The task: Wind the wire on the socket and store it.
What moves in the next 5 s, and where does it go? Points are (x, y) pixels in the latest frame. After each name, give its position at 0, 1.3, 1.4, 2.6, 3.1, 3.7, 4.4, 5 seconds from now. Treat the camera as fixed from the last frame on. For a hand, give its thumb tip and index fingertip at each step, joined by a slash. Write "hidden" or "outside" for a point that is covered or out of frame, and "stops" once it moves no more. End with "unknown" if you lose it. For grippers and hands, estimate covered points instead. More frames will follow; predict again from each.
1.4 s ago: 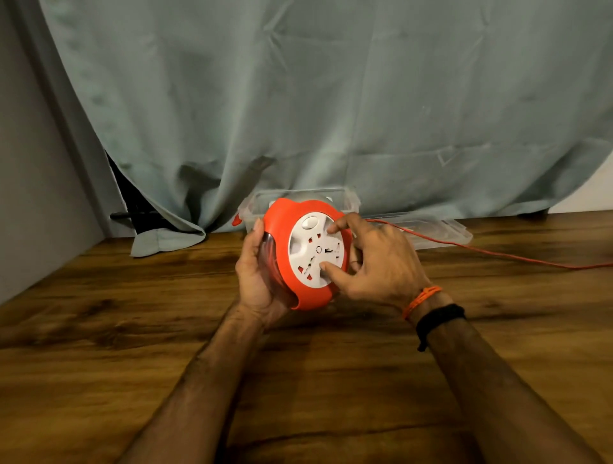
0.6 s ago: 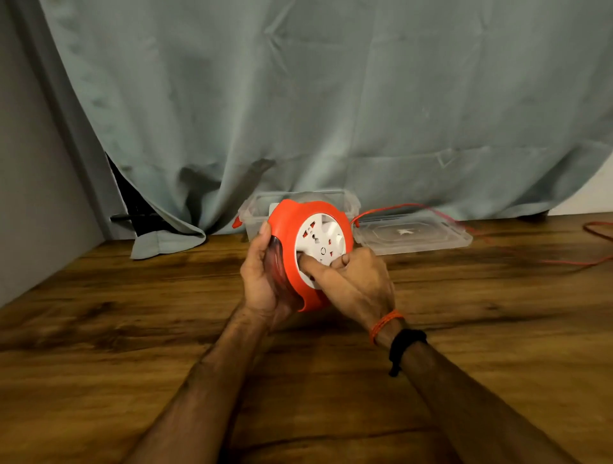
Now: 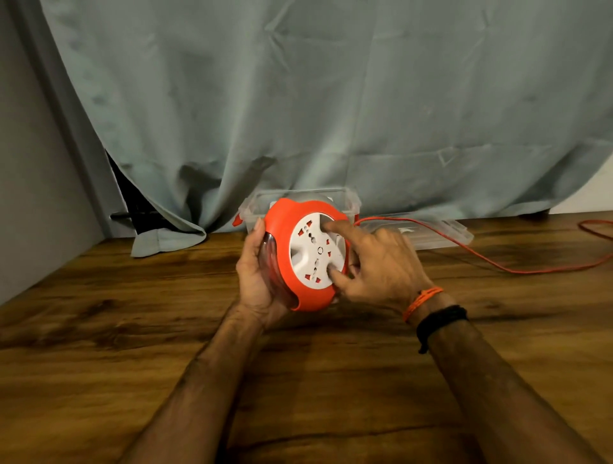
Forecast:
left hand: (268, 222)/(317, 219) (278, 224)/(331, 227) (280, 224)/(329, 224) (276, 223)/(321, 220) (268, 223)/(315, 218) (280, 225)/(329, 226) (267, 221)/(317, 217) (281, 224)/(333, 227)
right hand: (327, 265)/(320, 215) (331, 271)/(325, 222) (332, 274)/(334, 227) (327, 274)/(331, 228) (308, 258)/(342, 266) (337, 265)/(325, 221) (318, 257)/(340, 255) (338, 268)/(327, 223)

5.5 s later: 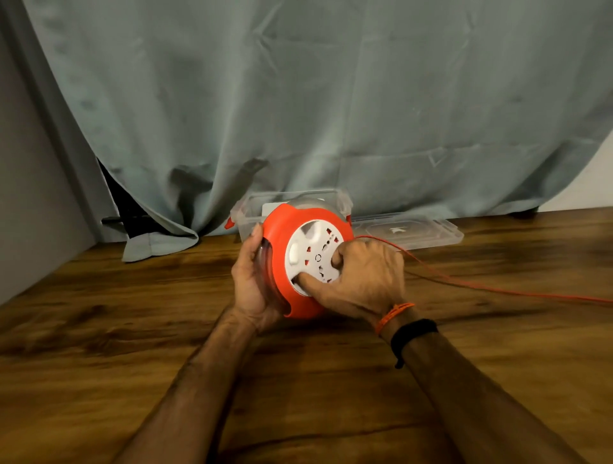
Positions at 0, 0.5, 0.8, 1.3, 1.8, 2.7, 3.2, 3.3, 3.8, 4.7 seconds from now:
right hand: (296, 272)/(338, 271) (311, 258)/(334, 250) (318, 276)/(319, 228) (301, 277)/(334, 263) (295, 252)/(332, 276) (301, 271)/(331, 254) (304, 260)/(329, 261) (321, 262)/(323, 242) (324, 272)/(318, 225) (335, 267)/(312, 223)

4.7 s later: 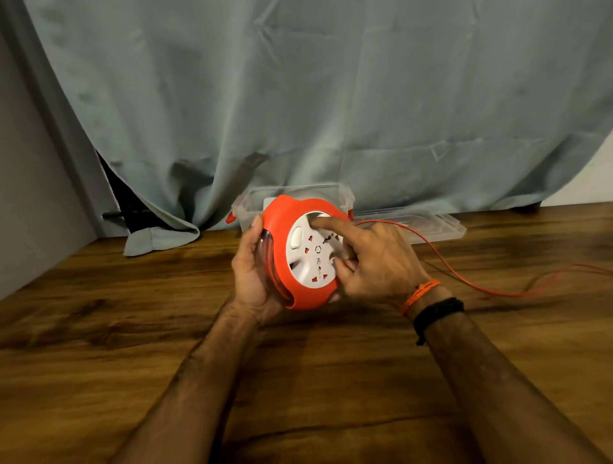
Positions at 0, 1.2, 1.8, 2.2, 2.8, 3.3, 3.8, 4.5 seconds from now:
left hand: (265, 218)/(315, 217) (274, 219)/(326, 226) (275, 216)/(318, 216) (269, 219)/(318, 218) (278, 222)/(329, 231) (271, 216)/(314, 215) (263, 218)/(309, 216) (268, 218)/(305, 211)
right hand: (338, 260)/(315, 216) (341, 255)/(324, 224) (317, 273)/(334, 233) (303, 274)/(332, 248) (342, 251)/(310, 230) (304, 273)/(331, 239) (311, 270)/(327, 237) (315, 264)/(335, 288)

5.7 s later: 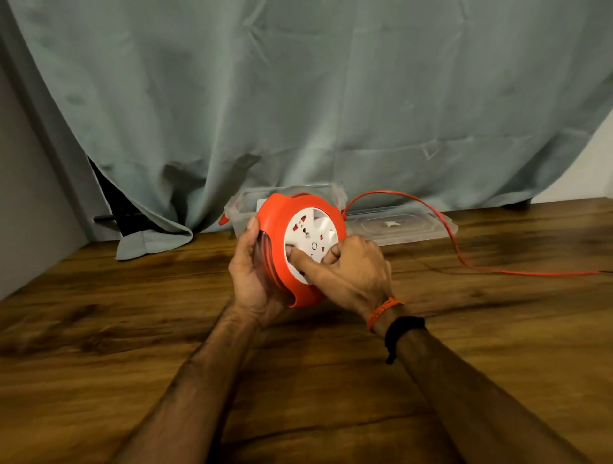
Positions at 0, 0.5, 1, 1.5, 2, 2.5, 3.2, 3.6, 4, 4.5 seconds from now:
left hand: (261, 220)/(298, 209) (252, 219)/(301, 213) (258, 219)/(302, 212) (253, 220)/(302, 214) (259, 219)/(311, 216) (261, 221)/(301, 213) (260, 219)/(301, 216) (260, 218)/(304, 213) (254, 219)/(300, 213) (258, 220)/(306, 216)
right hand: (290, 247)/(333, 278) (319, 260)/(319, 223) (312, 270)/(324, 228) (290, 256)/(330, 265) (326, 261)/(309, 217) (296, 268)/(331, 256) (323, 262)/(317, 219) (312, 268)/(320, 222) (287, 251)/(330, 275) (322, 263)/(311, 217)

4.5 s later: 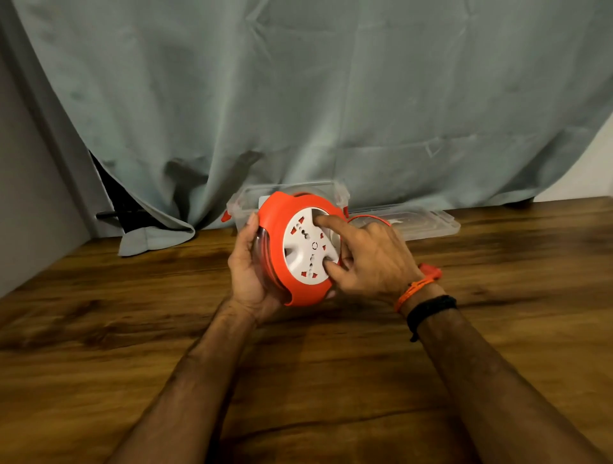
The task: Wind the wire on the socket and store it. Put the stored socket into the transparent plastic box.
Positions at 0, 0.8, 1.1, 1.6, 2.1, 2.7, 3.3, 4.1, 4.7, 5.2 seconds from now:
orange and white extension socket reel: (303, 248) (300, 247) (302, 248) (307, 251) (305, 248) (296, 247) (286, 244) (239, 285) (180, 327) (182, 327)
left hand: (261, 216)/(309, 213) (255, 215)/(303, 211) (260, 214)/(308, 213) (264, 220)/(304, 214) (262, 216)/(301, 208) (249, 217)/(298, 211) (234, 217)/(285, 206) (189, 271)/(184, 259) (118, 318)/(119, 320) (149, 281)/(135, 281)
right hand: (324, 260)/(314, 213) (301, 252)/(329, 253) (323, 260)/(313, 212) (304, 269)/(332, 240) (299, 264)/(328, 239) (344, 243)/(341, 201) (327, 225)/(329, 215) (273, 267)/(273, 256) (208, 300)/(219, 286) (243, 276)/(254, 260)

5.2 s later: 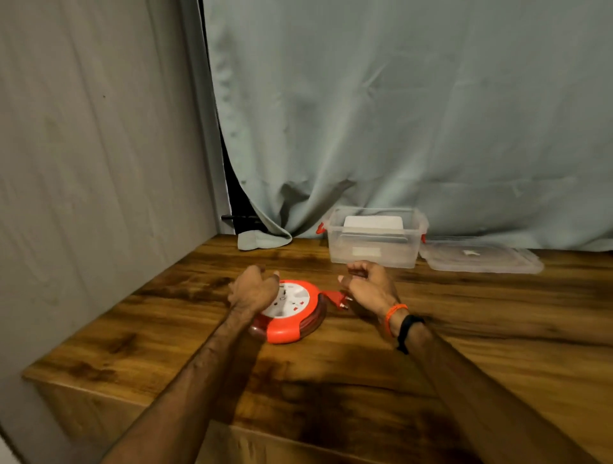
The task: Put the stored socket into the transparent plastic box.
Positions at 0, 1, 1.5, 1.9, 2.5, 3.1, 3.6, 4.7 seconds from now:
orange and white extension socket reel: (286, 308) (286, 308) (286, 308) (286, 308) (286, 308) (286, 308) (285, 307) (402, 232)
transparent plastic box with red latches: (374, 237) (374, 232) (386, 231) (439, 277) (458, 309) stops
left hand: (274, 269)/(262, 268) (340, 215)/(323, 220) (349, 213)/(338, 217) (389, 248)/(367, 249) (393, 268)/(375, 270) (263, 263)/(238, 266) (258, 291)/(243, 290) (374, 240)/(356, 226)
right hand: (338, 277)/(345, 266) (411, 219)/(419, 218) (426, 223)/(422, 217) (490, 255)/(493, 247) (514, 280)/(516, 272) (322, 260)/(331, 248) (299, 295)/(311, 302) (416, 211)/(417, 214)

